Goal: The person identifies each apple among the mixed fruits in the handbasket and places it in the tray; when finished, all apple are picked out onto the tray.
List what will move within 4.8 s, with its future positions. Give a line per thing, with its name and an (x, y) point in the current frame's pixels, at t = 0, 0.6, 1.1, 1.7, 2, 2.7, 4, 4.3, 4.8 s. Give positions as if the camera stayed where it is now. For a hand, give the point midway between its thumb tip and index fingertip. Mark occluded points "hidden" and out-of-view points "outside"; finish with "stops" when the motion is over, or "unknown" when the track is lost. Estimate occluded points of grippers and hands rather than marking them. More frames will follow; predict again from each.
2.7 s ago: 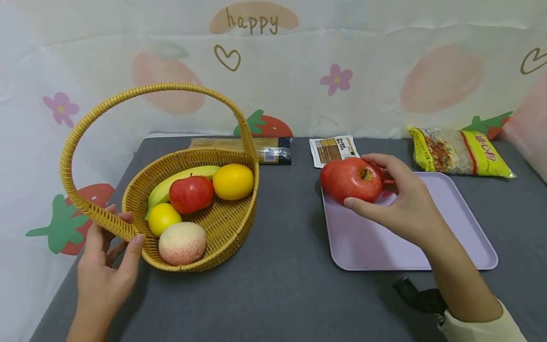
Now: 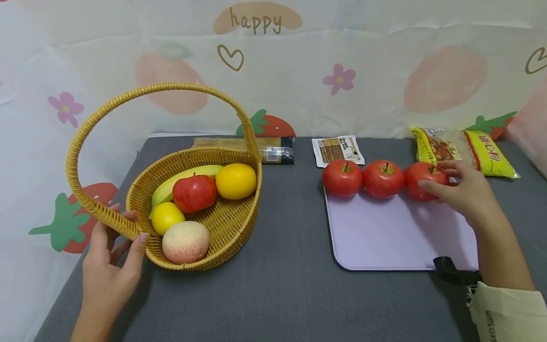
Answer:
red apple: (195, 193) (195, 193) (195, 193) (195, 193) (195, 193) (195, 193) (182, 190) (181, 196) (195, 200)
right hand: (416, 171) (414, 175) (394, 166) (326, 174) (287, 185) (227, 202) (182, 195) (183, 202) (195, 208)

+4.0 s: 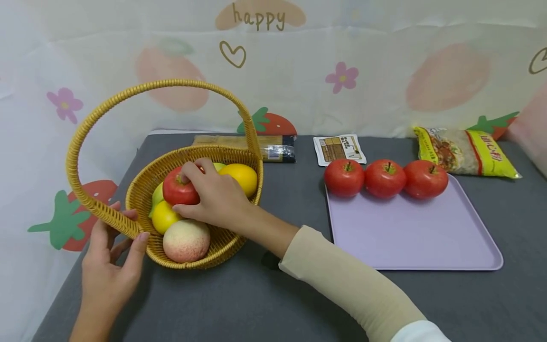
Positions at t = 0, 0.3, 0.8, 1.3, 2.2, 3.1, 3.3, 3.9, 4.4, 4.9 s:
red apple: (183, 188) (182, 194) (196, 199) (203, 206) (215, 206) (243, 207) (253, 209) (277, 208) (296, 208) (311, 212)
right hand: (183, 193) (184, 200) (196, 207) (204, 213) (217, 214) (245, 215) (253, 217) (275, 216) (294, 215) (306, 217)

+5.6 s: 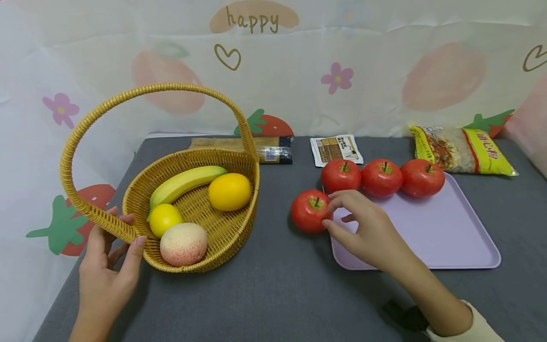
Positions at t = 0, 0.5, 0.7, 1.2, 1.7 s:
red apple: (311, 211) (309, 210) (310, 210) (333, 211) (369, 231)
right hand: (319, 217) (303, 215) (301, 215) (325, 215) (344, 221)

